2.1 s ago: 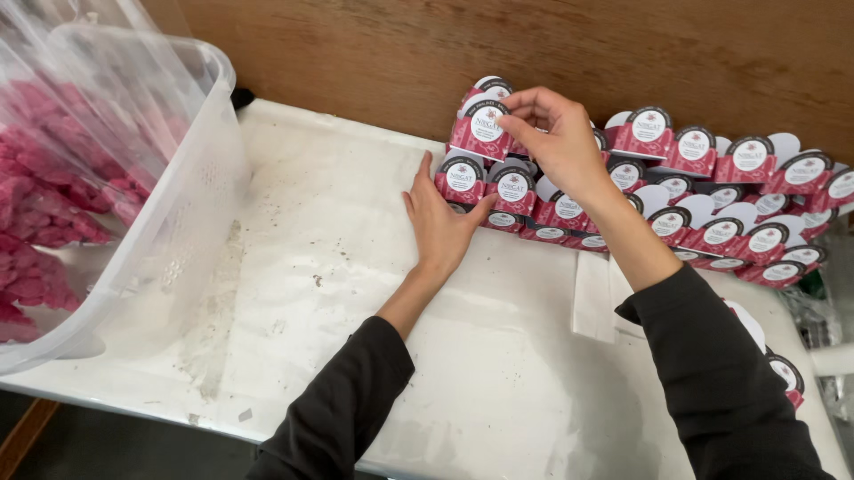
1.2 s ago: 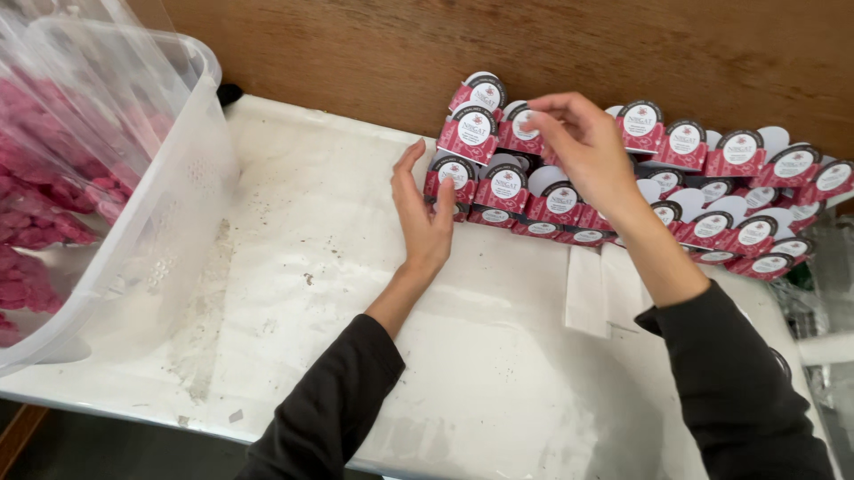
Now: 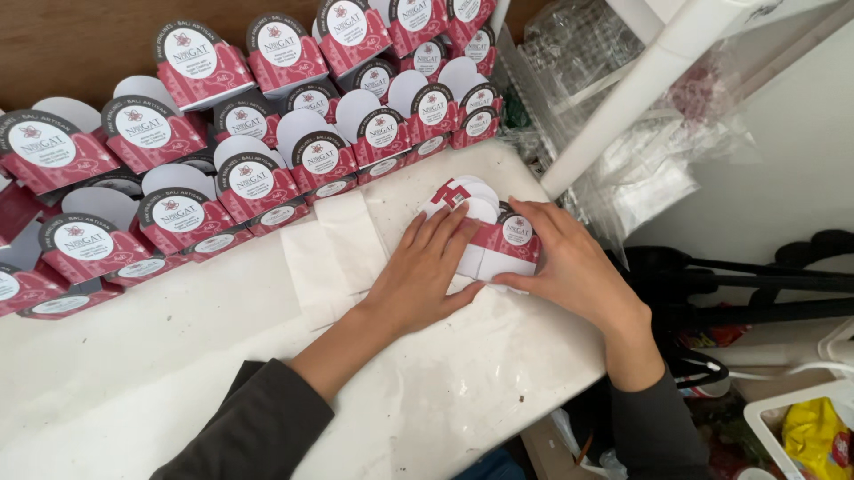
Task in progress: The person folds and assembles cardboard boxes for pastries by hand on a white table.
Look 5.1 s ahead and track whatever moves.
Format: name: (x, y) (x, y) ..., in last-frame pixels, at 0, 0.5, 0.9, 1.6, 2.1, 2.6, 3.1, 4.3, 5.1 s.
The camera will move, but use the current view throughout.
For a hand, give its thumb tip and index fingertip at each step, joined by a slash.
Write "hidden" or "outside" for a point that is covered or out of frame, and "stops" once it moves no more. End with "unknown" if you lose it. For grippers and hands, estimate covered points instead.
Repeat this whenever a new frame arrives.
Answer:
pink and white nougat box: (496, 237) (498, 248) (501, 253) (490, 262) (355, 291) (269, 333) (268, 332) (284, 321) (290, 315)
left hand: (479, 284)/(477, 223) (479, 286)/(481, 223) (480, 291)/(487, 221) (484, 290)/(484, 243) (333, 289)/(328, 298) (238, 332)/(241, 333) (244, 340)/(242, 298) (262, 322)/(268, 282) (277, 322)/(260, 278)
right hand: (499, 283)/(508, 203) (505, 281)/(508, 216) (518, 247)/(525, 216) (506, 232)/(494, 221) (337, 227)/(323, 235) (273, 351)/(274, 282) (279, 341)/(276, 278) (301, 319)/(292, 268) (303, 316)/(292, 269)

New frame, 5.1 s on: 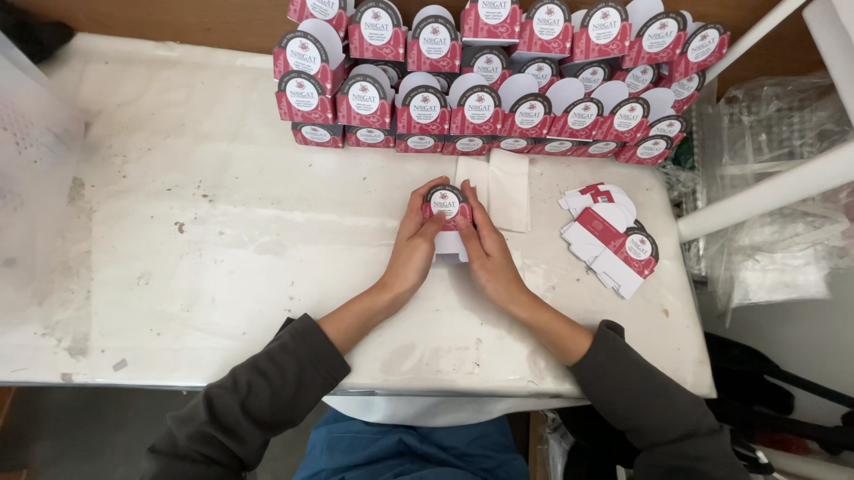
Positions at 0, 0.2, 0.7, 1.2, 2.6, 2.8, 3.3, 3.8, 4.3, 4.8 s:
pink and white nougat box: (446, 217) (447, 219) (446, 218) (454, 219) (443, 194) (443, 195) (456, 199) (462, 198) (455, 204) (451, 200)
left hand: (441, 215)/(442, 180) (440, 215)/(446, 180) (434, 205)/(449, 179) (431, 197)/(449, 182) (425, 182)/(436, 171) (421, 179)/(436, 176) (452, 203)/(450, 190) (450, 239)/(449, 174) (438, 231)/(443, 174) (434, 214)/(448, 168)
right hand: (461, 219)/(464, 185) (461, 222)/(463, 187) (463, 219)/(466, 185) (470, 212)/(461, 187) (445, 228)/(469, 168) (437, 245)/(470, 168) (462, 232)/(476, 179) (469, 223)/(488, 173) (462, 230)/(471, 179) (483, 205)/(477, 169)

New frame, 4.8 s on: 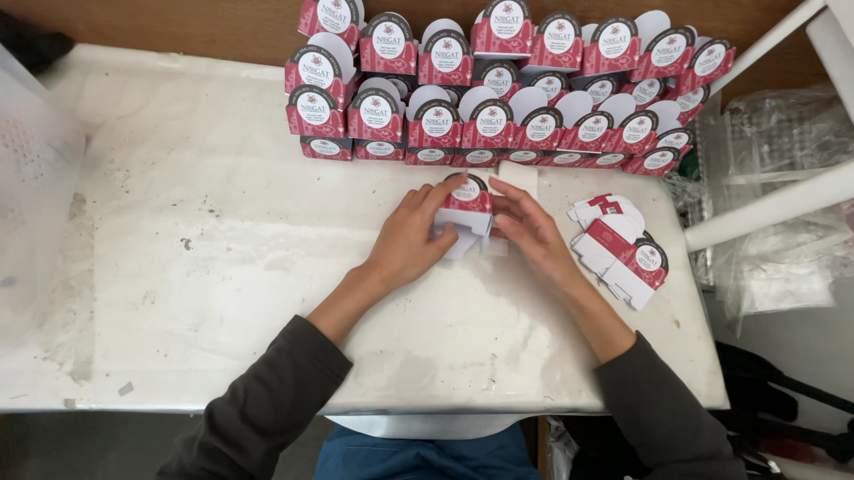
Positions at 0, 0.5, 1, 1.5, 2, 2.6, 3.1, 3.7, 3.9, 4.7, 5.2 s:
pink and white nougat box: (466, 212) (468, 215) (486, 209) (469, 208) (474, 207) (471, 208) (475, 204) (482, 206) (483, 211) (471, 211) (494, 240)
left hand: (449, 226)/(462, 179) (454, 234)/(466, 182) (475, 233)/(475, 172) (458, 215)/(461, 172) (465, 219)/(469, 174) (461, 215)/(465, 176) (463, 216)/(465, 174) (467, 217)/(474, 178) (470, 215)/(475, 184) (471, 232)/(453, 191) (481, 226)/(459, 176)
right hand: (498, 217)/(490, 181) (479, 235)/(492, 187) (496, 214)/(503, 179) (475, 250)/(493, 178) (476, 247)/(493, 178) (486, 226)/(504, 225) (483, 239)/(484, 230) (503, 212)/(519, 204) (501, 210)/(515, 203) (507, 214)/(503, 201) (512, 203)/(487, 207)

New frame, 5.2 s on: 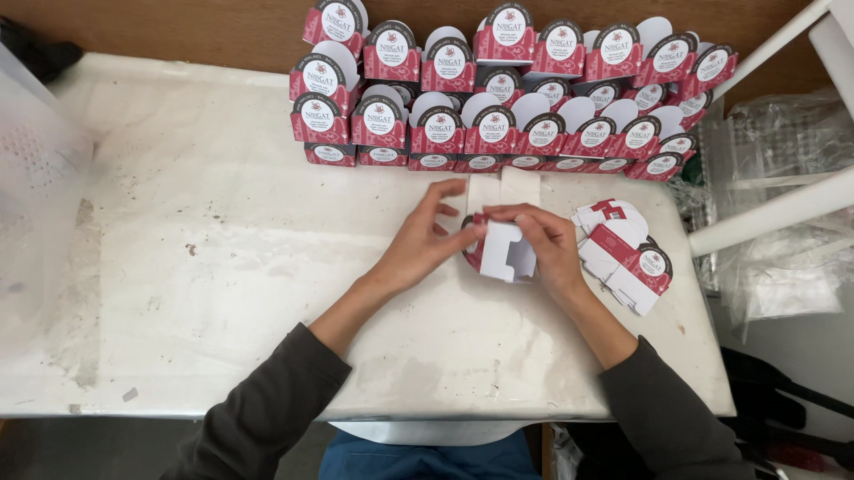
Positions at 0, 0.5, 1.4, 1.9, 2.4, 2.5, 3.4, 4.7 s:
pink and white nougat box: (499, 248) (483, 228) (487, 223) (491, 221) (497, 224) (495, 227) (495, 229) (469, 225)
left hand: (486, 234)/(464, 184) (475, 227)/(473, 198) (475, 230)/(470, 216) (477, 237)/(477, 214) (485, 242)/(494, 209) (482, 241)/(492, 204) (486, 240)/(494, 202) (454, 207)/(453, 193)
right hand: (517, 211)/(492, 215) (506, 232)/(498, 195) (510, 217)/(498, 207) (492, 235)/(521, 220) (498, 231)/(522, 223) (496, 233)/(518, 225) (496, 231)/(511, 217) (503, 250)/(484, 206)

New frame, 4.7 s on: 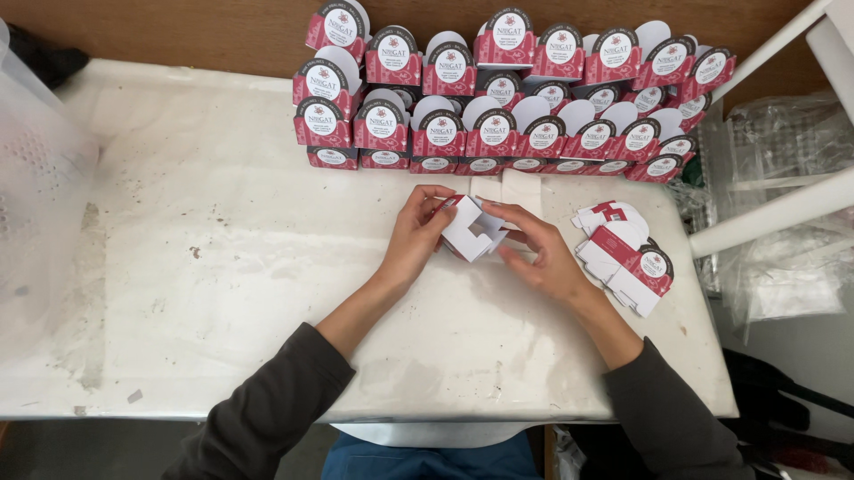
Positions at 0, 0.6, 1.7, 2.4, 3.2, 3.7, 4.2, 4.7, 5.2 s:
pink and white nougat box: (470, 227) (476, 218) (489, 228) (483, 227) (484, 231) (483, 231) (485, 232) (489, 234) (490, 240)
left hand: (455, 208)/(454, 195) (482, 256)/(466, 185) (483, 262)/(485, 196) (491, 268)/(474, 202) (475, 264)/(484, 200) (476, 262)/(485, 198) (477, 265)/(487, 200) (480, 268)/(491, 202) (485, 275)/(495, 207)
right hand: (504, 251)/(484, 208) (498, 228)/(489, 201) (494, 234)/(501, 217) (492, 245)/(504, 231) (489, 242)/(499, 235) (491, 236)/(501, 233) (494, 232)/(510, 213) (495, 232)/(505, 193) (506, 227)/(493, 200)

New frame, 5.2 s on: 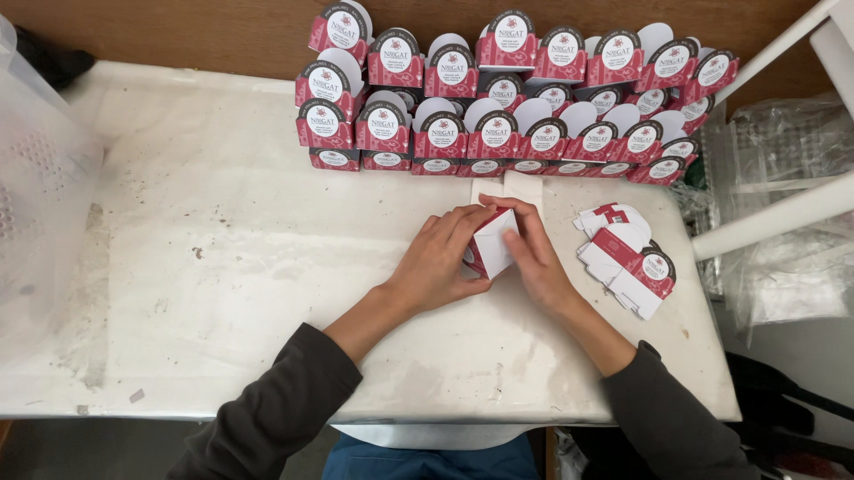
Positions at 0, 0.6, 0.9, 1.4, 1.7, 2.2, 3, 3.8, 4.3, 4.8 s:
pink and white nougat box: (491, 241) (492, 242) (492, 225) (479, 205) (486, 212) (484, 217) (490, 211) (495, 200) (391, 70) (382, 71)
left hand: (486, 276)/(496, 208) (487, 276)/(496, 210) (487, 257)/(488, 188) (479, 225)/(446, 190) (475, 220)/(451, 228) (472, 222)/(453, 246) (479, 220)/(459, 200) (444, 198)/(445, 189) (452, 206)/(459, 206) (457, 210)/(466, 209)
right hand: (507, 228)/(494, 202) (496, 237)/(496, 191) (522, 211)/(490, 199) (514, 217)/(528, 183) (507, 227)/(515, 232) (508, 223)/(512, 239) (514, 215)/(514, 197) (525, 209)/(526, 210) (418, 67)/(422, 72) (406, 68)/(405, 70)

